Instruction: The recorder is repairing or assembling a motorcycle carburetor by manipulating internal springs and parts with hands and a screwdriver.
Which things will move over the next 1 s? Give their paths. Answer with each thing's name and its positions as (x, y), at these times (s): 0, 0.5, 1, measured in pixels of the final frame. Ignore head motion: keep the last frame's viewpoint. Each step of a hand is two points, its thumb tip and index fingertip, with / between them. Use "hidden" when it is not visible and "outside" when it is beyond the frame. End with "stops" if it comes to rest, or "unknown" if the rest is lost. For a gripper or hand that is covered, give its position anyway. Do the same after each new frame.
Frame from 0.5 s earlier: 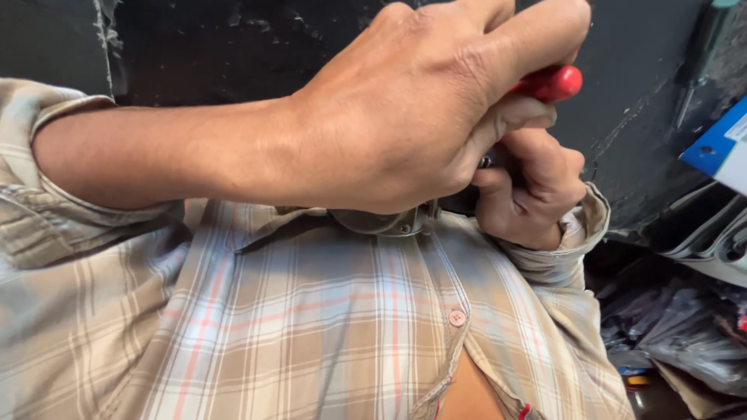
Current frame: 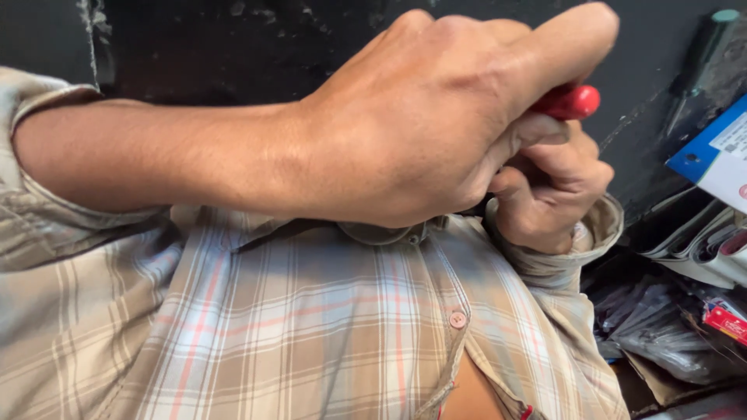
red-handled screwdriver: (570, 103) (561, 113) (560, 150)
left hand: (532, 120)/(548, 81) (524, 136)/(552, 100) (549, 143)/(565, 99)
right hand: (493, 180)/(497, 139) (476, 178)/(483, 145) (487, 168)/(505, 173)

